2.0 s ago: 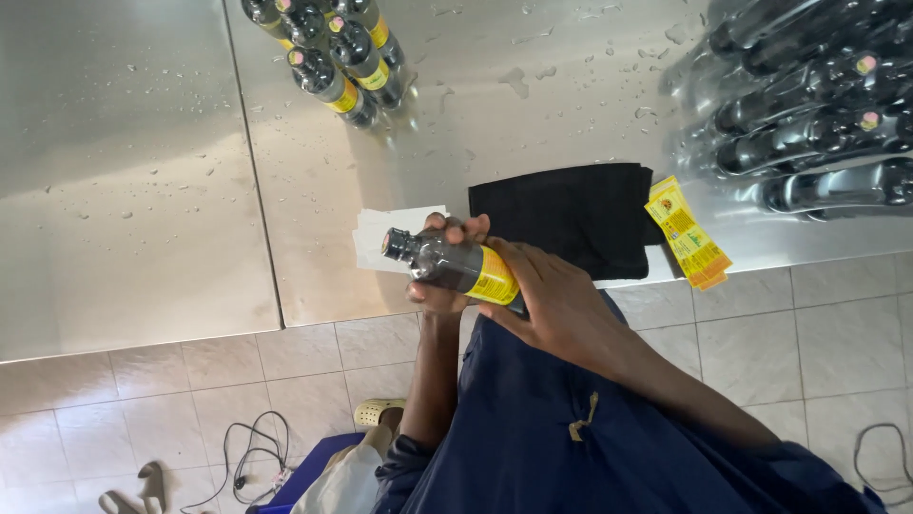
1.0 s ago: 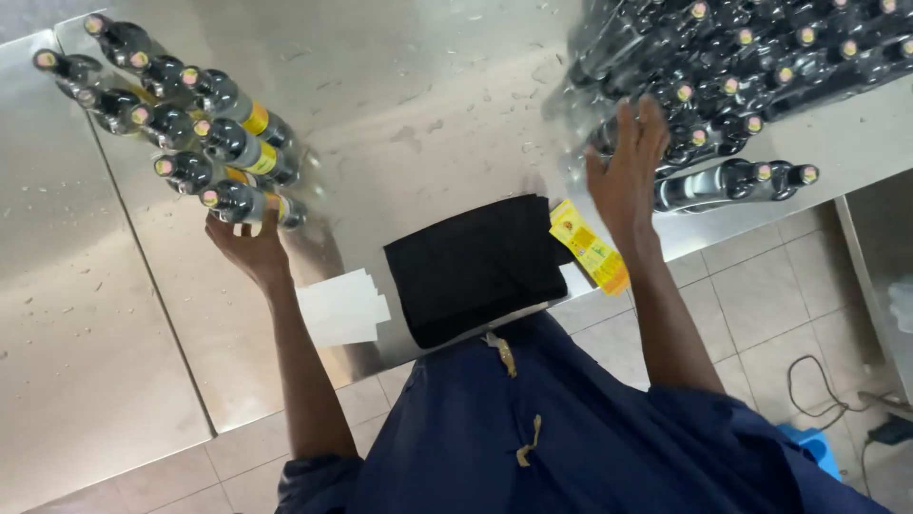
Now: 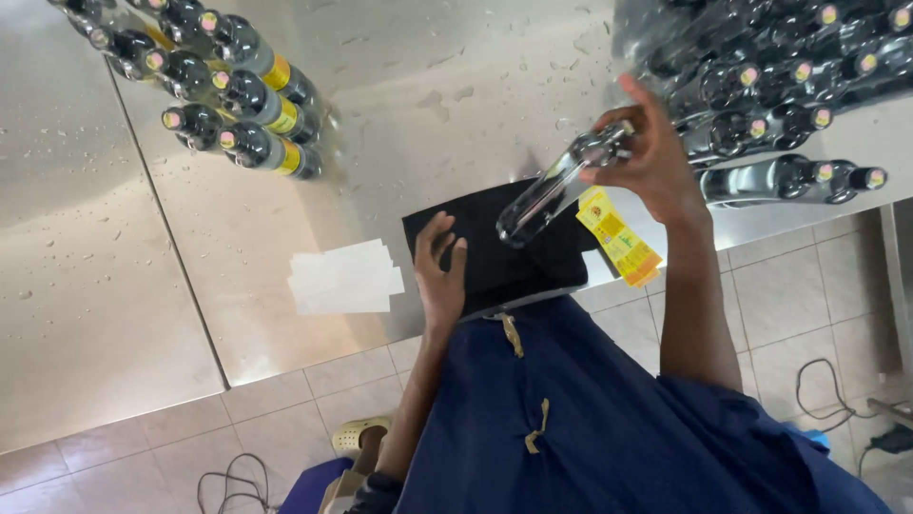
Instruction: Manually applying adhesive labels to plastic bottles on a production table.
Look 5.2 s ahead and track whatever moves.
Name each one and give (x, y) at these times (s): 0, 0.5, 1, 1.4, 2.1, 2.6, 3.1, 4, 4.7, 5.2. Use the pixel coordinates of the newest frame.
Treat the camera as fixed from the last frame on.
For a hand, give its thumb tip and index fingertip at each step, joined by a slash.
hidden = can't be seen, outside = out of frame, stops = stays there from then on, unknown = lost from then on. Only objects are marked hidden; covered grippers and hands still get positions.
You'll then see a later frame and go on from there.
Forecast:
dark plastic bottle: (561, 186) (491, 239) (503, 237) stops
yellow adhesive label: hidden hidden hidden hidden (605, 245) (489, 273) (490, 279) (486, 275) (512, 274) (537, 253)
white label backing strip: hidden hidden hidden hidden hidden hidden (423, 261) (467, 298) (386, 274) (349, 264)
left hand: (459, 241)/(443, 215) (468, 264)/(474, 235) (482, 264)/(485, 238) (477, 270)/(477, 244) (478, 273)/(479, 249) (483, 278)/(478, 257) (391, 265)/(378, 247) (437, 298)/(427, 268) (473, 290)/(489, 270) (299, 278)/(311, 276)
right hand: (583, 175)/(623, 81) (482, 211)/(491, 182) (492, 232)/(523, 197) (491, 237)/(513, 207) (601, 249)/(595, 236) (488, 283)/(488, 264) (517, 295)/(521, 279) (520, 264)/(533, 253) (487, 296)/(497, 284) (581, 245)/(588, 228)

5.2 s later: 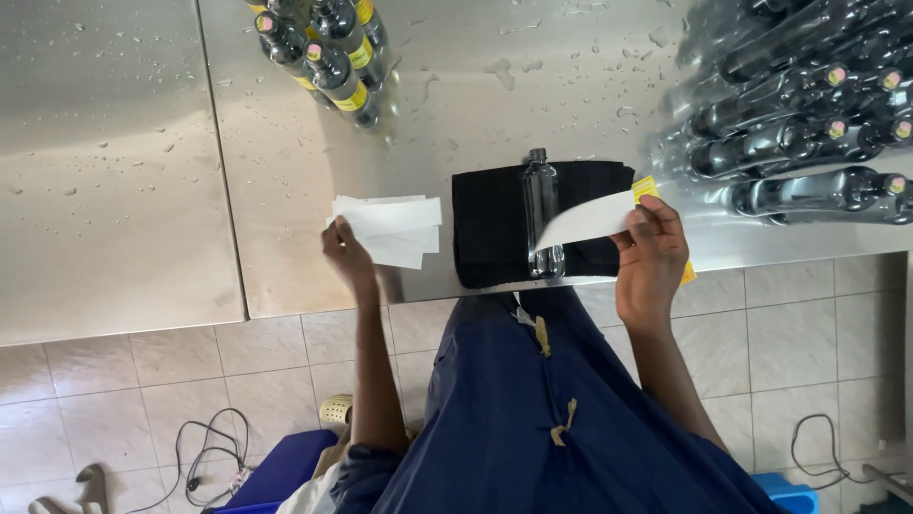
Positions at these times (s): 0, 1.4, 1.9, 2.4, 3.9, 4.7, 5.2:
dark plastic bottle: (542, 213) (542, 213) (542, 213) (542, 213) (542, 213) (542, 213) (583, 222)
yellow adhesive label: (589, 220) (559, 239) (550, 214) (549, 213) (548, 217) (546, 216) (566, 246)
left hand: (338, 221)/(348, 222) (535, 240)/(528, 239) (531, 216)/(521, 215) (528, 217)/(519, 217) (526, 221)/(518, 221) (529, 215)/(518, 221) (555, 224)/(541, 214)
right hand: (637, 216)/(645, 202) (570, 240)/(577, 240) (559, 212)/(566, 218) (558, 211)/(563, 214) (556, 215)/(562, 215) (550, 214)/(557, 217) (540, 276)/(552, 251)

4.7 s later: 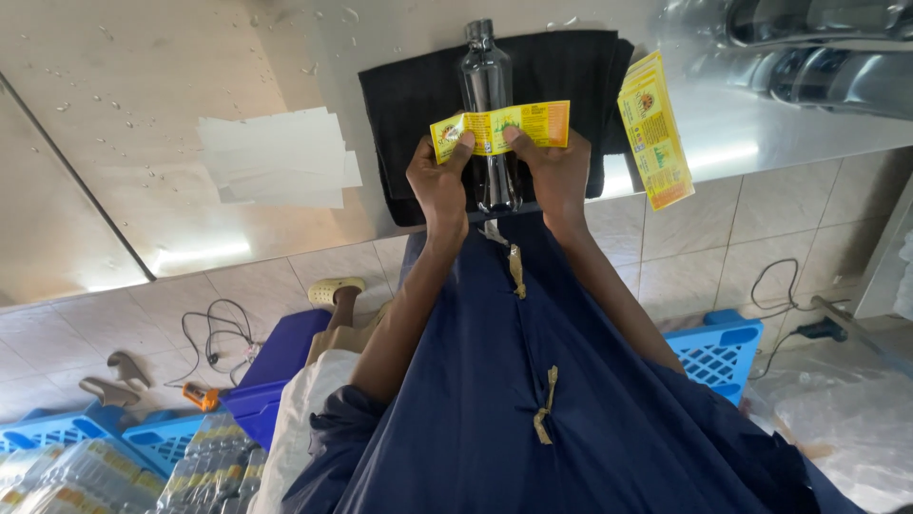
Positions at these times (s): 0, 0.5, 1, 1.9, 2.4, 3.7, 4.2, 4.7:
dark plastic bottle: (489, 114) (547, 154) (528, 178) (430, 206) (411, 229) (348, 114) hidden hidden
yellow adhesive label: (499, 130) (521, 191) (512, 227) (481, 240) (470, 220) hidden hidden hidden
left hand: (474, 134)/(461, 141) (497, 184)/(477, 163) (443, 245)/(456, 214) (437, 277)/(383, 171) (455, 240)/(364, 177) (383, 172)/(246, 68) (357, 257)/(313, 227) (300, 233)/(296, 207)
right hand: (504, 129)/(517, 125) (490, 224)/(510, 174) (456, 212)/(499, 180) (478, 276)/(468, 216) (456, 264)/(454, 247) (371, 134)/(366, 90) unknown

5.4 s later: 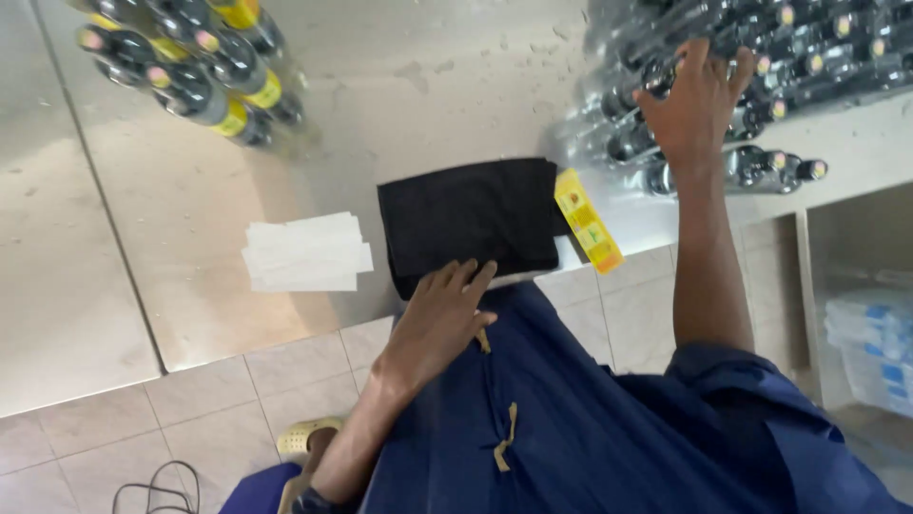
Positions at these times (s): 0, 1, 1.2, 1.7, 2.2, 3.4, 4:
dark plastic bottle: (662, 80) (479, 218) (463, 221) (467, 217) (469, 210) stops
yellow adhesive label: hidden hidden hidden hidden (588, 214) (499, 244) (479, 251)
left hand: (492, 319)/(492, 266) (458, 236)/(456, 215) (453, 238)/(447, 221) (447, 236)/(448, 217) (430, 247)/(433, 219) (493, 245)/(483, 227) (458, 227)/(430, 193)
right hand: (632, 93)/(681, 56) (458, 181)/(486, 167) (457, 173)/(479, 171) (464, 234)/(485, 195) (537, 213)/(548, 195) (509, 231)/(507, 227) (517, 227)/(518, 201)

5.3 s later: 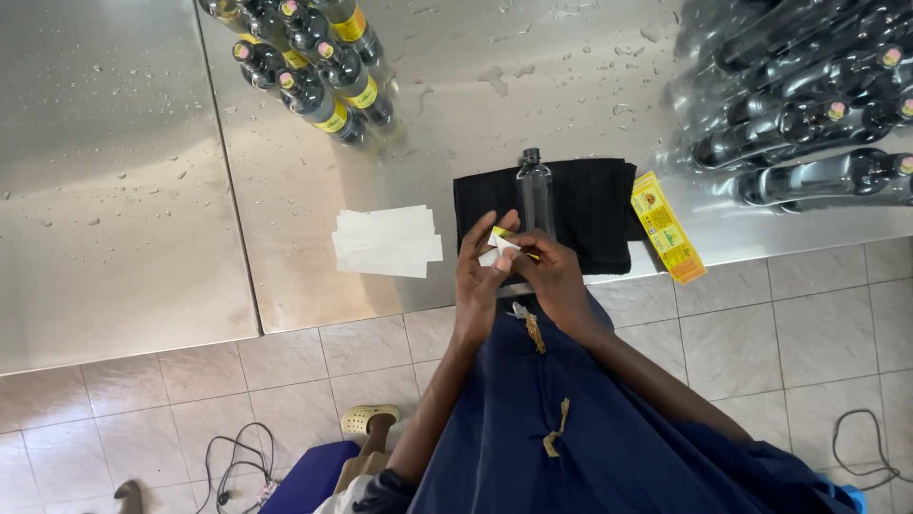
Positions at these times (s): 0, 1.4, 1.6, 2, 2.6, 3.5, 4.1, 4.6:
yellow adhesive label: (506, 243) (541, 206) (542, 210) (541, 220) (539, 209) stops
white label backing strip: (495, 253) (389, 228) stops
left hand: (505, 255)/(493, 214) (520, 238)/(507, 211) (513, 228)/(508, 220) (521, 222)/(513, 227) (521, 210)/(514, 218) stops
right hand: (507, 248)/(505, 238) (543, 260)/(542, 241) (565, 242)/(549, 238) (555, 214)/(562, 220) (553, 202)/(559, 205) (554, 205)/(558, 207) (553, 206)/(559, 208) (545, 208)/(554, 209)

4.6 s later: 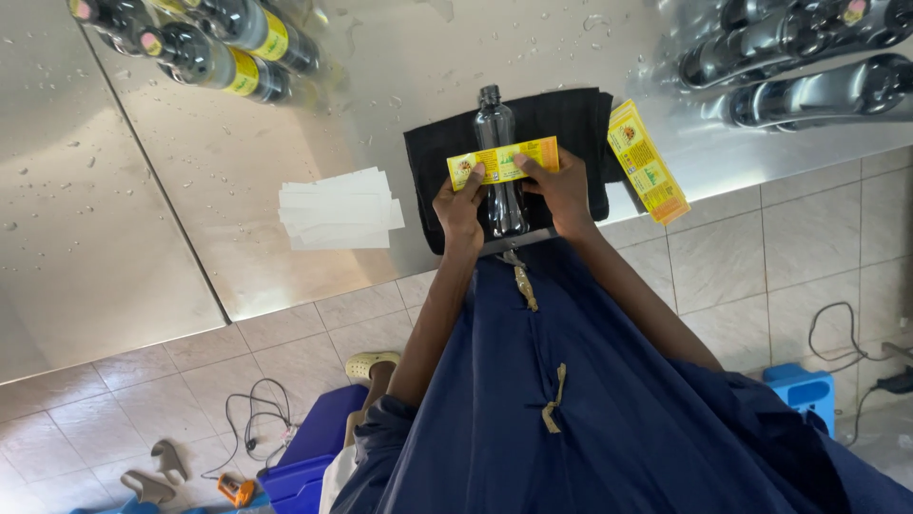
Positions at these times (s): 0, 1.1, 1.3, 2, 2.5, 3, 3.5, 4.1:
dark plastic bottle: (499, 161) (503, 179) (491, 176) (434, 186) (432, 215) (397, 219) (283, 94) (268, 67)
yellow adhesive label: (502, 163) (517, 212) (515, 207) (459, 186) (457, 216) (411, 226) (334, 129) (284, 66)
left hand: (484, 166)/(475, 168) (465, 187)/(487, 166) (459, 188)/(477, 159) (452, 168)/(400, 155) (470, 212)/(420, 172) (414, 215)/(368, 173) (316, 74)/(228, 92) (304, 48)/(216, 92)
right hand: (511, 159)/(523, 156) (486, 229)/(508, 179) (480, 237)/(505, 177) (485, 224)/(481, 202) (474, 206)/(457, 181) (474, 246)/(487, 179) (547, 219)/(556, 175) (736, 69)/(865, 5)

